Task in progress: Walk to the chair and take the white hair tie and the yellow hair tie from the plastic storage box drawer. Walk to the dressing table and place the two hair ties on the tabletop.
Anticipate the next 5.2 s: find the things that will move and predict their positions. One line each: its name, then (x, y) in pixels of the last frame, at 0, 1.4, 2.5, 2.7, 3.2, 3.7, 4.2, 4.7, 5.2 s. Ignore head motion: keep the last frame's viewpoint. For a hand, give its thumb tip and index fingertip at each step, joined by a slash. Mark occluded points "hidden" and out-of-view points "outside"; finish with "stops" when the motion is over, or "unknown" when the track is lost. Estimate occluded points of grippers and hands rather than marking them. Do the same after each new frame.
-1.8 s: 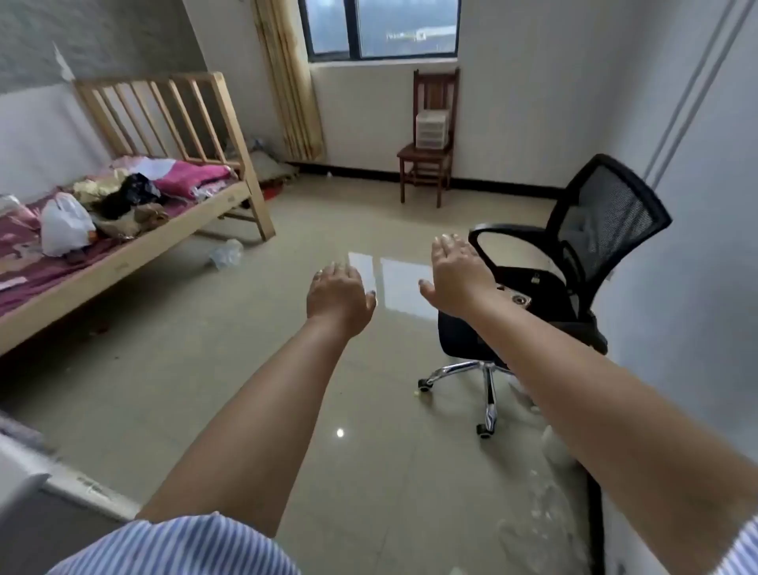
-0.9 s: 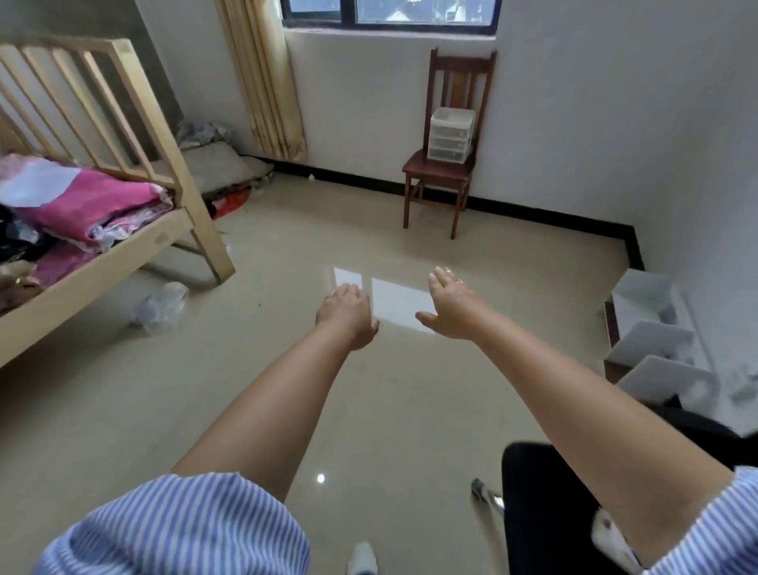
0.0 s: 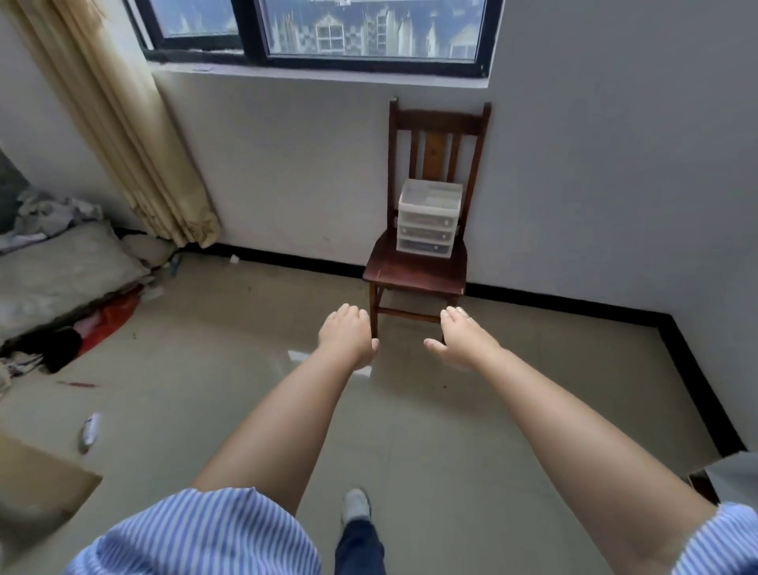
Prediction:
white scrunchie hair tie: hidden hidden (409, 237) (412, 240) (396, 228) (408, 209) (526, 170) hidden hidden
yellow hair tie: hidden hidden (439, 247) (432, 246) (414, 263) (426, 240) (529, 193) (455, 430) hidden
clear plastic storage box drawer: (424, 248) (425, 237) (422, 244) (422, 244) (422, 244) (425, 228) hidden hidden hidden
left hand: (377, 335)/(359, 318) (408, 225)/(404, 212) (406, 247)/(410, 242) (408, 246)/(411, 244) (393, 231)/(390, 235) (406, 212)/(404, 217) (523, 169)/(517, 176) (522, 372)/(534, 391) unknown
right hand: (425, 338)/(444, 312) (425, 237)/(424, 231) (438, 248)/(438, 248) (435, 245)/(434, 248) (419, 258)/(421, 262) (430, 231)/(427, 236) (531, 192)/(528, 193) (450, 421)/(462, 455) unknown

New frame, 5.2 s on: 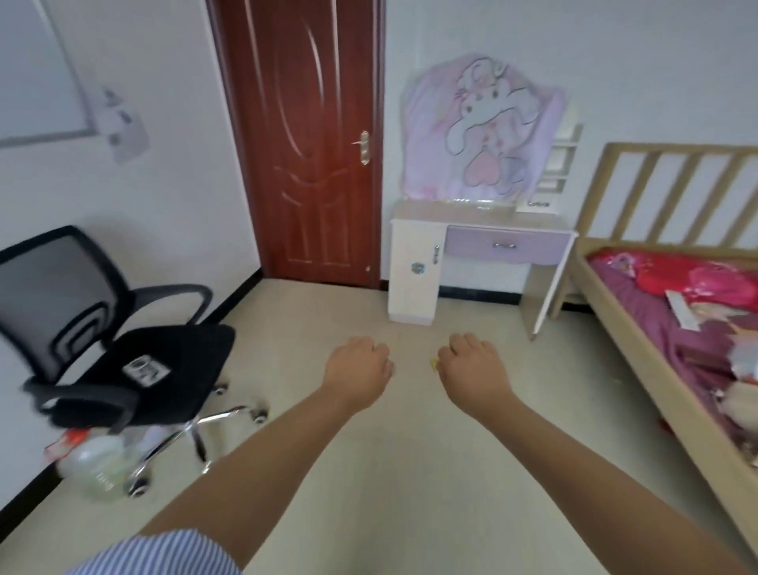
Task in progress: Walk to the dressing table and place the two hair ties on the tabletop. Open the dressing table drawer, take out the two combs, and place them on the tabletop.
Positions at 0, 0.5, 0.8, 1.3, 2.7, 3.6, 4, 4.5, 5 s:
yellow hair tie: (435, 364) (472, 277) (494, 227) (465, 200) (426, 211) stops
teal rat-tail comb: hidden hidden hidden hidden hidden hidden (511, 248) (510, 247) (513, 263)
left hand: (386, 354)/(374, 355) (439, 249)/(434, 253) (462, 224)/(456, 225) (439, 202)/(436, 199) (419, 212)/(416, 210) (465, 242)/(463, 235) (480, 240)/(469, 247) (482, 244)/(471, 253) (474, 254)/(471, 254)
right hand: (460, 424)/(459, 402) (480, 265)/(481, 266) (495, 224)/(500, 226) (468, 211)/(471, 201) (447, 215)/(445, 212) (501, 254)/(501, 251) (513, 266)/(509, 264) (507, 245)/(504, 247) (506, 258)/(502, 259)

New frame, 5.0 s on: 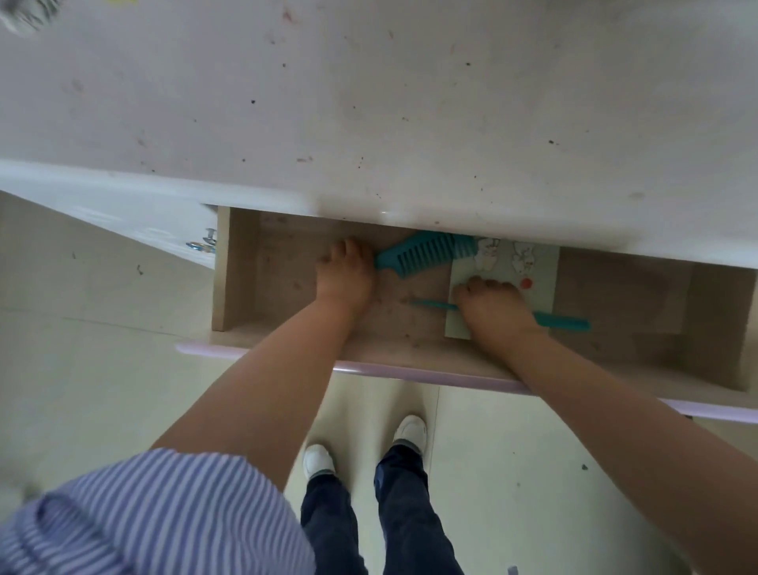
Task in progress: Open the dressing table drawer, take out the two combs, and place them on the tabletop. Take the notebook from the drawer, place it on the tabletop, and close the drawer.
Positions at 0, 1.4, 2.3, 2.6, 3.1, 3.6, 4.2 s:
teal wide-tooth comb: (409, 254) (203, 40) (202, 53) stops
teal rat-tail comb: (503, 314) (297, 68) stops
pale green notebook: (507, 280) (507, 280) (493, 289) (493, 297) (492, 308) (465, 370) (461, 93)
left hand: (356, 262)/(353, 243) (205, 107)/(182, 52) (468, 316)/(462, 307) (452, 297)/(441, 297) (439, 336)/(452, 349) (386, 426)/(399, 437) (396, 163)/(374, 121)
right hand: (477, 304)/(464, 290) (299, 90)/(282, 48) (508, 318)/(535, 303) (507, 301)/(508, 306) (538, 319)/(537, 314) (501, 419)/(502, 408) (504, 171)/(505, 145)

